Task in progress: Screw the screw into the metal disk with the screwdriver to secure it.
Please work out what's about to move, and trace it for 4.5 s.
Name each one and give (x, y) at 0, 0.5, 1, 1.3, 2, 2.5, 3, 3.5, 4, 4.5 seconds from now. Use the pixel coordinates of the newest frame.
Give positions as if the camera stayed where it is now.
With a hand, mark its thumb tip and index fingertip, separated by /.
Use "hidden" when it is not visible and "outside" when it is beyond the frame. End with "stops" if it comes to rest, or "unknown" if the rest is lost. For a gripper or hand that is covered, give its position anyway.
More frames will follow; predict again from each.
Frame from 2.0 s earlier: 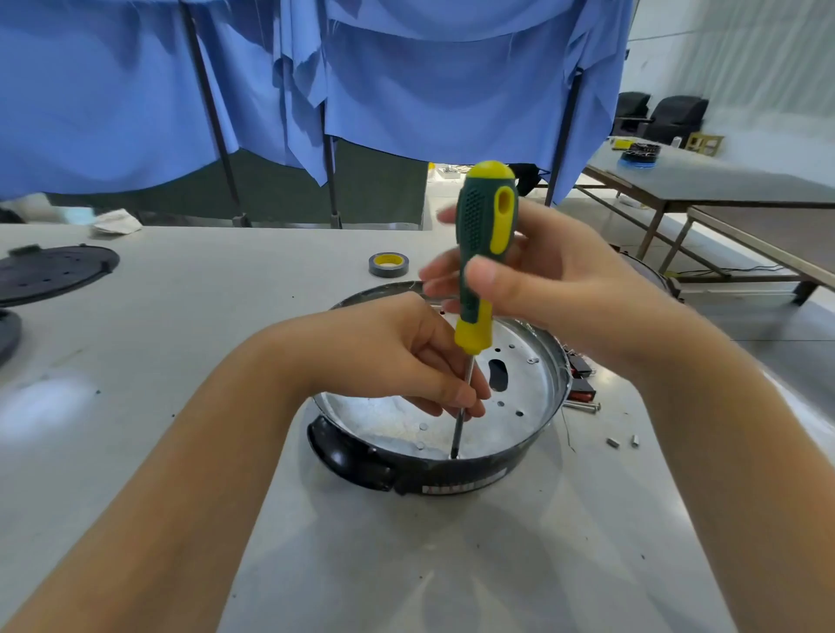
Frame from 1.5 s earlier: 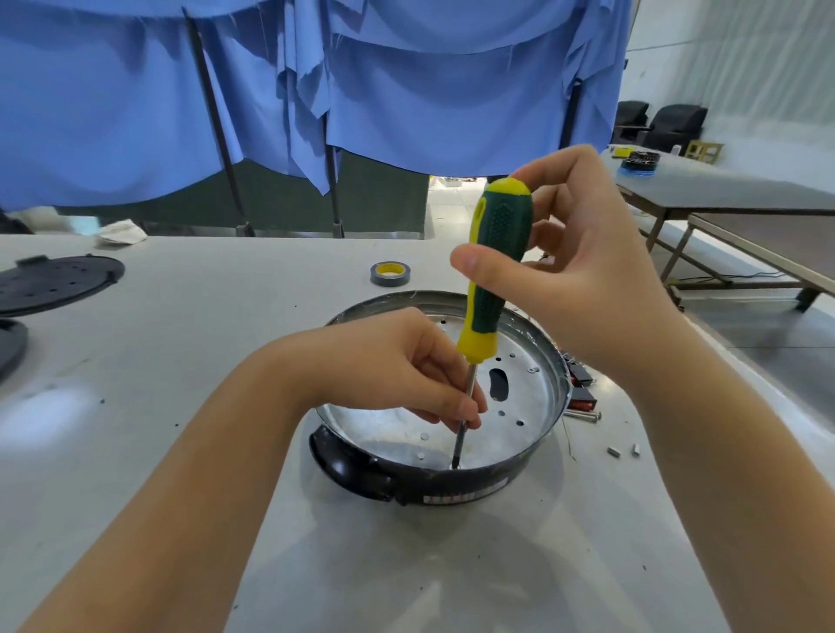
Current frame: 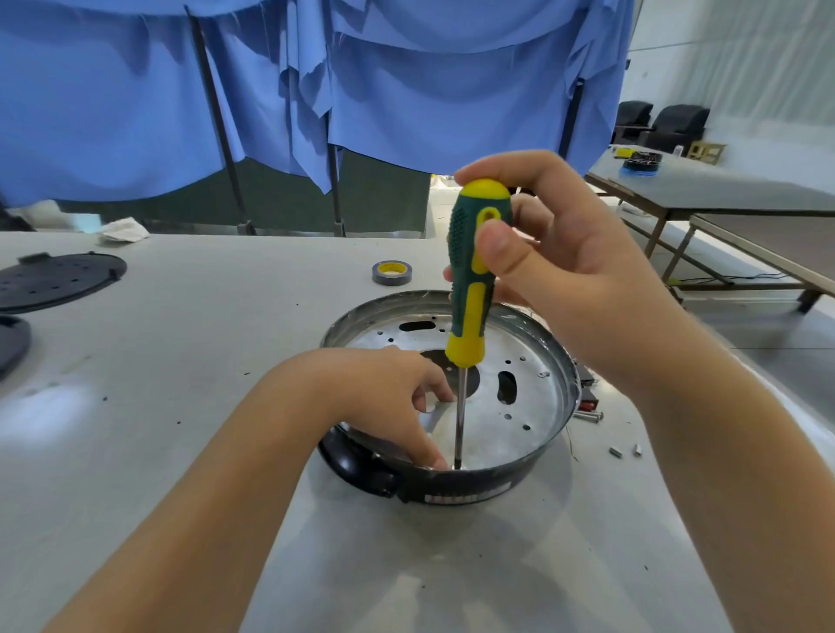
green and yellow screwdriver: (468, 326) (473, 327) (469, 325) (481, 328) (474, 327) (451, 323) (586, 329) (553, 410) (545, 429) (545, 429)
round black base with metal disk: (450, 395) (456, 396) (456, 396) (458, 396) (443, 394) (429, 394) (414, 393) stops
long silver screw: (458, 469) (457, 470) (457, 469) (457, 470) (453, 465) (453, 464) (456, 455) (475, 436) (477, 437) (483, 435)
left hand: (453, 464)/(462, 405) (459, 461)/(468, 398) (451, 461)/(448, 405) (451, 465)/(452, 402) (451, 469)/(416, 423) (452, 467)/(406, 429) (454, 460)/(400, 428) (469, 421)/(425, 380) (325, 331)/(318, 299) (310, 338)/(320, 331)
right hand: (467, 230)/(456, 190) (492, 226)/(465, 195) (466, 238)/(476, 193) (452, 227)/(506, 193) (463, 239)/(460, 187) (436, 274)/(433, 198) (539, 251)/(557, 222) (528, 354)/(543, 339) (531, 358)/(529, 350) (527, 363)/(521, 352)

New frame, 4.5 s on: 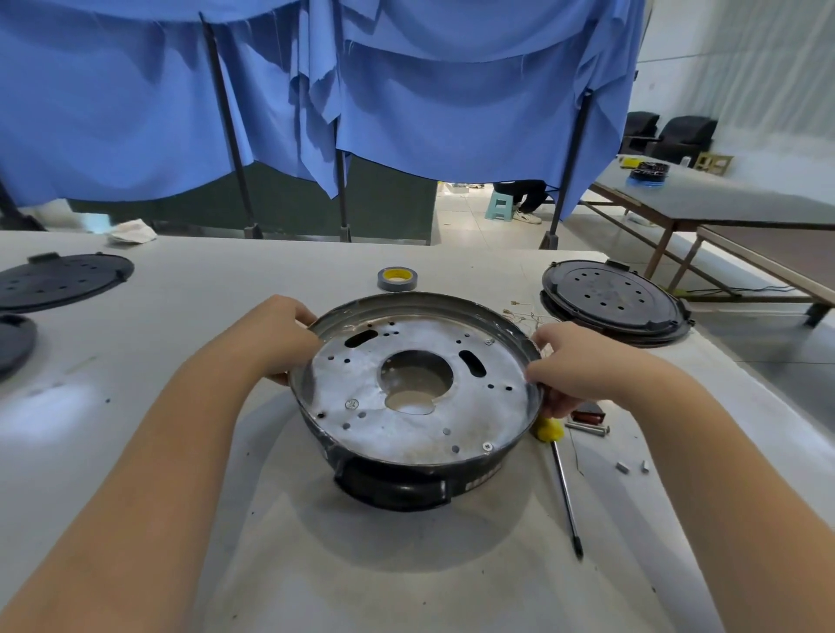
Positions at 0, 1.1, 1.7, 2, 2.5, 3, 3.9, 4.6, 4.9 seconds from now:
round black base with metal disk: (416, 398) (418, 356) (411, 348) (410, 362) (417, 386) (418, 388) (416, 359) (396, 298) (397, 300)
small metal sleeve nut: (622, 467) (622, 467) (622, 467) (622, 467) (622, 467) (622, 467) (540, 440) (453, 318) (445, 330)
long silver screw: (487, 446) (509, 338) (503, 329) (498, 334) (505, 353) (508, 355) hidden hidden hidden
left hand: (314, 345)/(325, 338) (297, 325)/(302, 338) (286, 319)/(301, 322) (351, 292)/(331, 270) (460, 469)/(465, 440) (453, 452)/(459, 438) (456, 379)/(457, 373) (418, 259)/(411, 250) (421, 262)/(418, 253)
right hand: (533, 374)/(527, 362) (515, 305)/(525, 306) (516, 345)/(518, 356) (515, 349)/(516, 359) (518, 352)/(537, 373) (620, 452)/(623, 437) (547, 447)/(537, 447) (458, 335)/(448, 326) (451, 347)/(442, 341)

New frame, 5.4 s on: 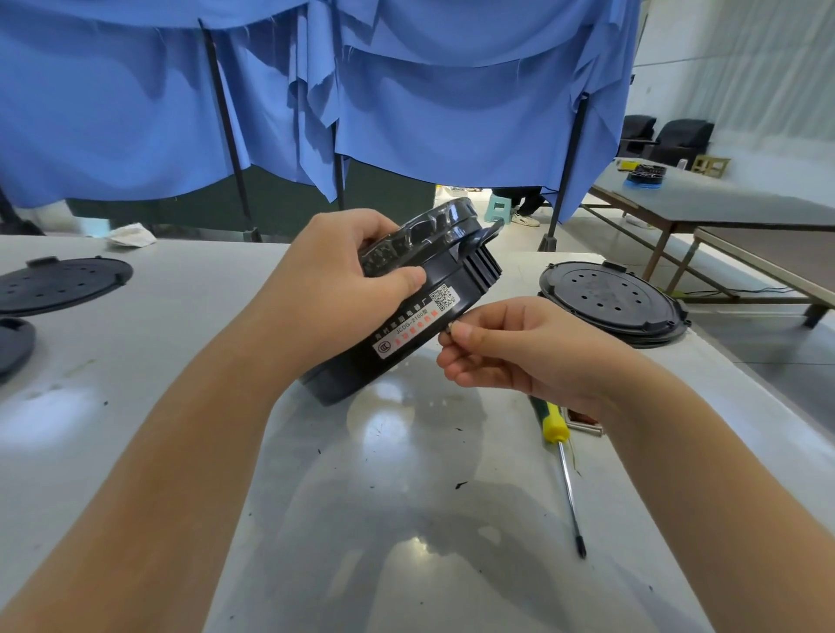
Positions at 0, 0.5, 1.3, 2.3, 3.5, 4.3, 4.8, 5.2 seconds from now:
round black base with metal disk: (397, 303) (383, 287) (388, 290) (418, 381) (415, 385) (416, 386) (415, 385) (409, 397)
small metal sleeve nut: (449, 329) (432, 313) hidden hidden hidden hidden hidden hidden
long silver screw: (587, 426) (587, 426) (587, 426) (587, 426) hidden (576, 425) (536, 366) (457, 448)
left hand: (423, 267)/(419, 257) (404, 247)/(394, 238) (408, 247)/(397, 240) (498, 420)/(502, 417) (503, 442)/(489, 440) (446, 429)/(452, 399) (451, 438)/(449, 428) (445, 462)/(446, 443)
right hand: (452, 334)/(440, 351) (434, 303)/(431, 314) (440, 306)/(434, 316) (499, 478)/(489, 463) (535, 425)/(557, 445) (587, 422)/(581, 423) (541, 356)/(541, 366) (444, 425)/(452, 431)

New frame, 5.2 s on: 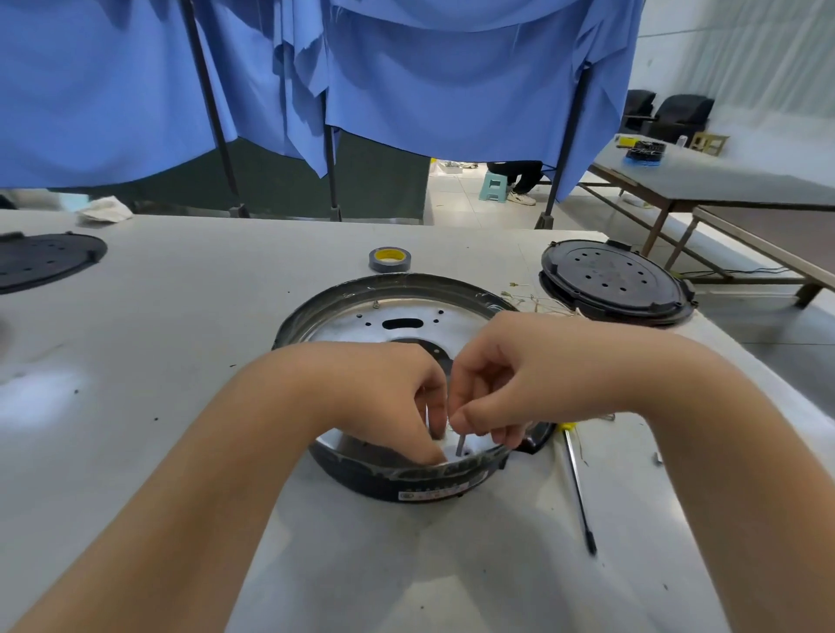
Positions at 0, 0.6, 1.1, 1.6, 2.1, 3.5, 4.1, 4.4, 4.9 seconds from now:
green and yellow screwdriver: (569, 441) (569, 441) (569, 441) (569, 441) (569, 441) (572, 434) (608, 339) (560, 286) (531, 285)
left hand: (446, 455)/(447, 434) (448, 461)/(448, 438) (452, 461)/(449, 437) (449, 461)/(450, 438) (451, 461)/(445, 440) (485, 441)/(475, 448) (492, 432)/(452, 441) (485, 414)/(445, 436) (479, 433)/(446, 432)
right hand: (446, 417)/(456, 424) (459, 428)/(461, 438) (446, 430)/(457, 439) (456, 437)/(470, 433) (448, 433)/(458, 441) (545, 398)/(570, 390) (576, 294)/(585, 281) (563, 234)/(562, 201) (531, 247)/(526, 208)

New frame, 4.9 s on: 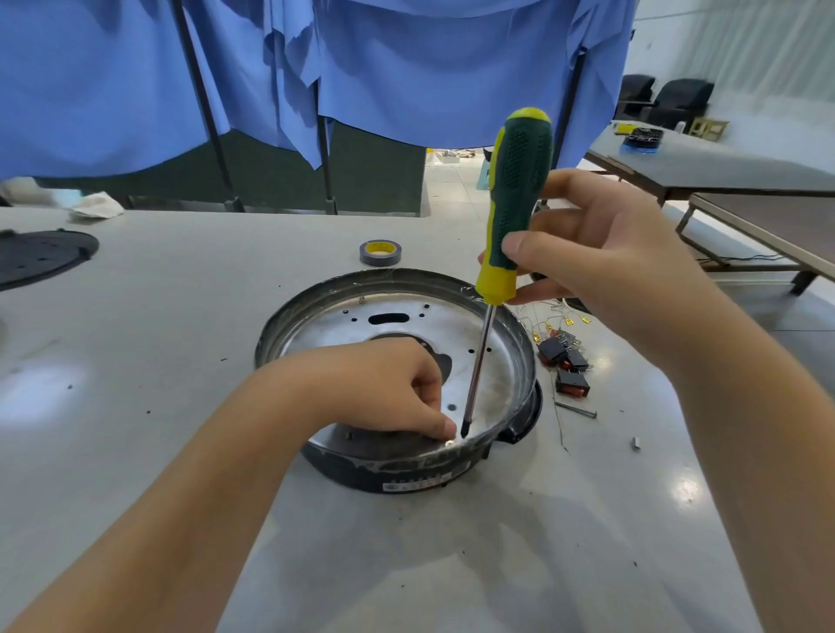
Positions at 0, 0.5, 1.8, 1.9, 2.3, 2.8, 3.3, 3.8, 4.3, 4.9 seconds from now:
green and yellow screwdriver: (497, 279) (482, 289) (491, 291) (492, 289) (471, 291) (471, 295) (483, 294) (467, 296) (472, 297) (465, 297)
left hand: (461, 422)/(429, 421) (458, 426)/(430, 421) (467, 414)/(475, 393) (482, 410)/(471, 381) (472, 387)/(477, 375) (475, 398)/(475, 379) (485, 398)/(477, 372) (458, 388)/(476, 383) (480, 388)/(469, 366) (468, 388)/(478, 376)
right hand: (504, 241)/(499, 203) (485, 262)/(482, 216) (427, 293)/(487, 269) (414, 289)/(489, 265) (454, 273)/(430, 220) (450, 294)/(444, 228) (405, 283)/(466, 241) (486, 269)/(450, 199) (439, 298)/(462, 237) (466, 296)/(435, 232)

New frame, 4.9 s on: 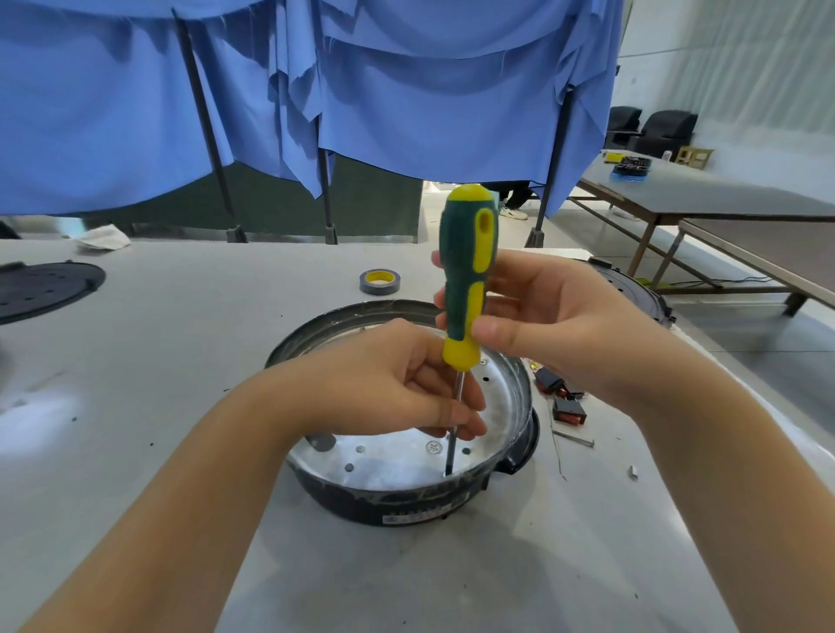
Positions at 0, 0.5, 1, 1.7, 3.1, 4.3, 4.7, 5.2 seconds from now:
green and yellow screwdriver: (462, 332) (474, 332) (471, 333) (456, 331) (482, 335) (470, 332) (477, 338) (481, 337)
left hand: (467, 419)/(476, 407) (472, 422)/(475, 408) (474, 427)/(478, 419) (452, 417)/(470, 410) (471, 429)/(469, 399) (464, 415)/(475, 412) (479, 431)/(479, 413) (468, 438)/(489, 415)
right hand: (463, 333)/(433, 273) (435, 333)/(444, 264) (454, 347)/(439, 289) (467, 320)/(437, 244) (413, 334)/(463, 287) (481, 289)/(452, 226) (447, 325)/(466, 257) (465, 344)/(448, 273)

